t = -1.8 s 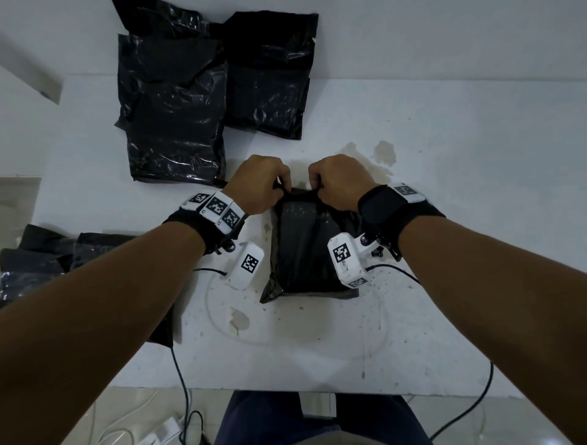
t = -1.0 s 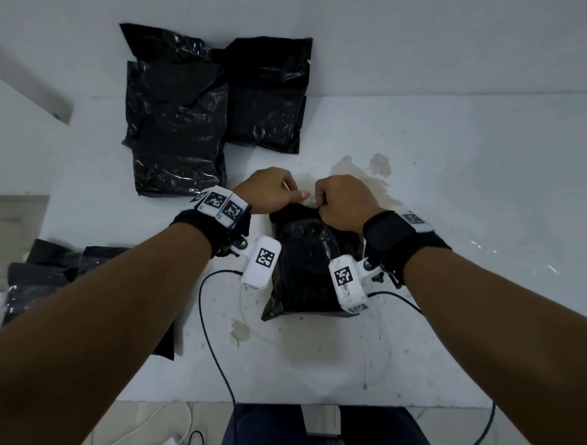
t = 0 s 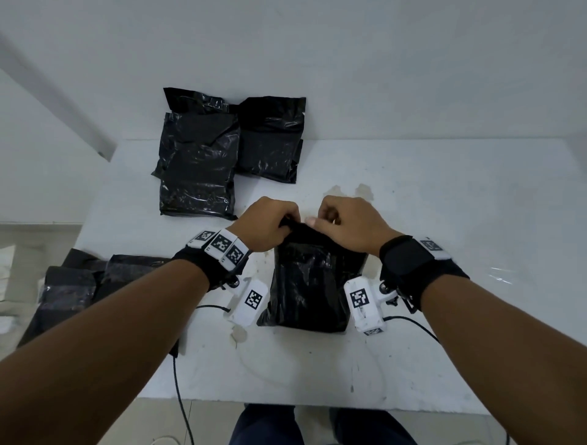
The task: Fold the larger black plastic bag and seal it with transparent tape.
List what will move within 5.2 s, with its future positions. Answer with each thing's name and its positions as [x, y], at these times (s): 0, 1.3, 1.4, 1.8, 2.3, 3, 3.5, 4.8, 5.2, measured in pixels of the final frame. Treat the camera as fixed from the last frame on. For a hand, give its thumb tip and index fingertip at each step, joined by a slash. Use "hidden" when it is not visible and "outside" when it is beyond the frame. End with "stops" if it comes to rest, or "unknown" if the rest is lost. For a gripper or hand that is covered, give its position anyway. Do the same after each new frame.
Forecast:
larger black plastic bag: [310, 277] [308, 271] [309, 268] [305, 255] [303, 256] [307, 252] [311, 261] [319, 265] [317, 257]
left hand: [285, 227]/[296, 225] [289, 216]/[296, 213] [292, 214]/[291, 202] [282, 210]/[273, 218] [273, 208]/[270, 220] [272, 198]/[279, 204] [273, 221]/[277, 213] [274, 219]/[283, 222] [294, 214]/[280, 217]
right hand: [308, 219]/[322, 224] [314, 223]/[319, 228] [321, 221]/[325, 226] [329, 220]/[332, 223] [336, 214]/[333, 215] [345, 208]/[339, 207] [345, 225]/[346, 216] [364, 231]/[359, 223] [348, 217]/[355, 211]

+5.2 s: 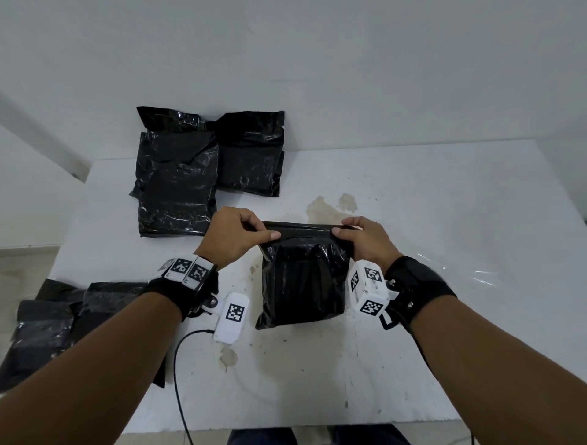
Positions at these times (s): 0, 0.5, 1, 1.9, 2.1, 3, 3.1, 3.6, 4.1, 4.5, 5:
larger black plastic bag: [304, 274] [306, 275] [303, 287] [285, 285] [285, 283] [301, 291] [305, 289] [333, 300] [354, 298] stops
left hand: [277, 233]/[264, 237] [275, 237]/[271, 234] [268, 239]/[265, 242] [258, 232]/[258, 235] [283, 227]/[278, 230] [300, 247]/[295, 245] [306, 247]/[301, 246] [340, 253]/[337, 252] [364, 252]/[360, 250] [362, 249]/[359, 247] [359, 250]/[359, 248]
right hand: [333, 232]/[339, 225] [339, 233]/[339, 232] [337, 236]/[336, 239] [312, 234]/[315, 236] [310, 232]/[312, 233] [339, 235]/[342, 235] [358, 231]/[358, 235] [482, 247]/[482, 249] [502, 272]/[523, 271] [493, 274]/[514, 281] [480, 281]/[516, 275]

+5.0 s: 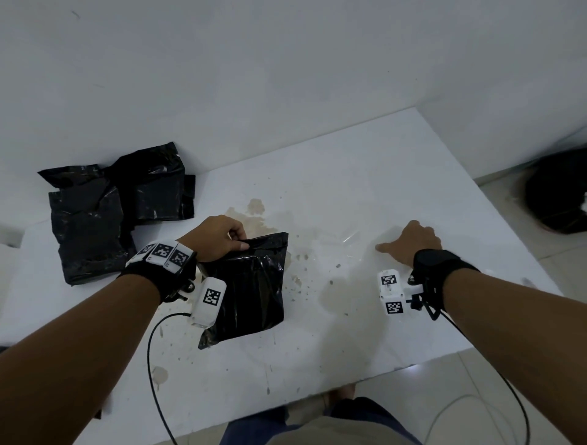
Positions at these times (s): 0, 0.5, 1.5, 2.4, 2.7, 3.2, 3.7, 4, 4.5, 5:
larger black plastic bag: [247, 289] [251, 290] [253, 290] [252, 291] [255, 293] [253, 295] [255, 297] [252, 296] [249, 299] [239, 304]
strip of transparent tape: [351, 240] [351, 240] [356, 238] [356, 237] [357, 237] [356, 237] [366, 215] [365, 206] [327, 166] [222, 169]
left hand: [247, 247]/[243, 246] [252, 248]/[248, 247] [253, 248]/[249, 248] [254, 249]/[249, 249] [255, 250]/[250, 250] [255, 251]/[251, 251] [253, 251]/[248, 251] [252, 251]/[246, 250] [242, 253]/[237, 254] [217, 266]/[213, 269]
right hand: [376, 246]/[410, 233] [399, 236]/[416, 235] [383, 237]/[387, 248] [380, 235]/[387, 237] [377, 238]/[379, 241] [383, 242]/[389, 245] [381, 220]/[387, 211] [383, 214]/[380, 223] [331, 153]/[337, 158] [201, 156]/[203, 159]

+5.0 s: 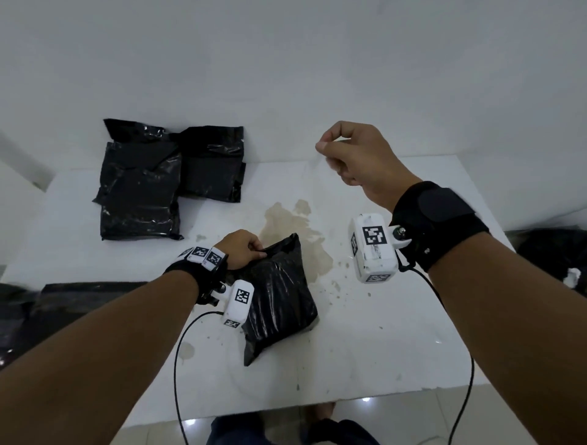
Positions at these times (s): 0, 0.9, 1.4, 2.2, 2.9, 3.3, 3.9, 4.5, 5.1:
larger black plastic bag: [278, 296] [273, 306] [273, 306] [273, 306] [273, 306] [273, 306] [273, 306] [276, 306] [278, 309]
strip of transparent tape: [319, 163] [267, 166] [279, 159] [259, 179] [241, 172] [238, 175] [260, 152] [258, 160] [261, 169]
left hand: [265, 254]/[260, 257] [230, 180]/[240, 186] [274, 157]/[269, 172] [256, 171]/[248, 178] [239, 176]/[236, 173] [203, 201]/[198, 210] [219, 240]/[209, 243] [256, 268]/[249, 255] [261, 263]/[256, 258]
right hand: [321, 147]/[327, 150] [277, 146]/[283, 147] [281, 146]/[281, 147] [279, 129]/[284, 156] [244, 156]/[257, 160] [256, 151]/[266, 154] [260, 130]/[269, 134] [260, 137]/[269, 140] [265, 146]/[275, 149]

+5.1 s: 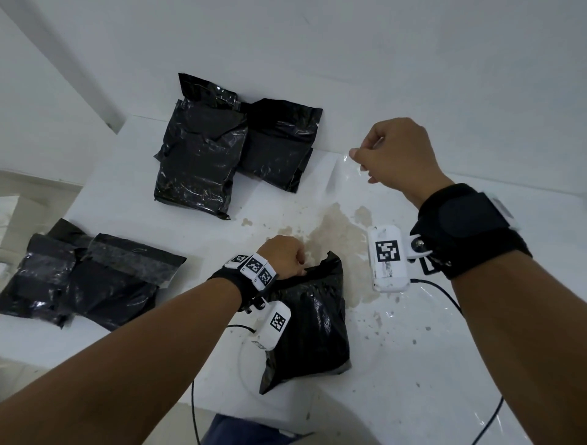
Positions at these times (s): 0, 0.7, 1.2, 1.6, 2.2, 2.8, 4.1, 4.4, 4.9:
larger black plastic bag: [309, 323] [310, 328] [307, 309] [307, 314] [304, 307] [302, 309] [308, 311] [308, 310] [309, 316]
strip of transparent tape: [338, 174] [348, 177] [347, 175] [358, 180] [357, 175] [342, 155] [333, 164] [325, 159] [337, 166]
left hand: [305, 270]/[301, 262] [301, 274]/[309, 264] [291, 257]/[310, 258] [290, 264]/[326, 251] [302, 261]/[327, 245] [283, 262]/[319, 245] [294, 258]/[290, 251] [288, 268]/[280, 252] [301, 269]/[294, 265]
right hand: [351, 148]/[362, 154] [362, 153]/[371, 159] [361, 146]/[373, 153] [372, 153]/[383, 160] [350, 175]/[364, 168] [358, 132]/[364, 144] [346, 143]/[354, 153] [339, 137]/[347, 148] [356, 136]/[364, 148]

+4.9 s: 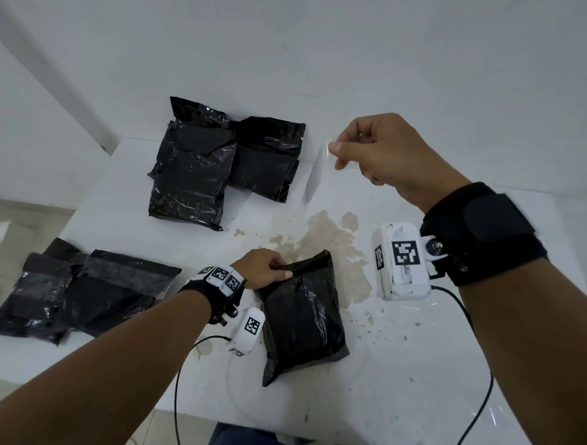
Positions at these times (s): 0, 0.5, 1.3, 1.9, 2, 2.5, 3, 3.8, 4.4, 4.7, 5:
strip of transparent tape: [317, 171] [329, 166] [323, 179] [317, 196] [320, 199] [324, 217] [318, 231] [318, 203] [302, 179] [288, 181] [277, 183]
left hand: [292, 273]/[286, 271] [282, 268]/[287, 250] [298, 292]/[296, 267] [299, 291]/[296, 269] [298, 291]/[292, 275] [294, 295]/[301, 289] [294, 291]/[292, 264] [289, 188]/[302, 188] [292, 187]/[289, 195] [276, 186]/[274, 192] [253, 188]/[247, 196]
right hand: [332, 144]/[340, 154] [337, 146]/[345, 155] [331, 157]/[339, 167] [324, 175]/[333, 185] [328, 178]/[335, 187] [333, 197]/[340, 205] [322, 211]/[330, 218] [319, 182]/[327, 189] [314, 162]/[318, 172] [300, 169]/[304, 179] [308, 175]/[313, 181]

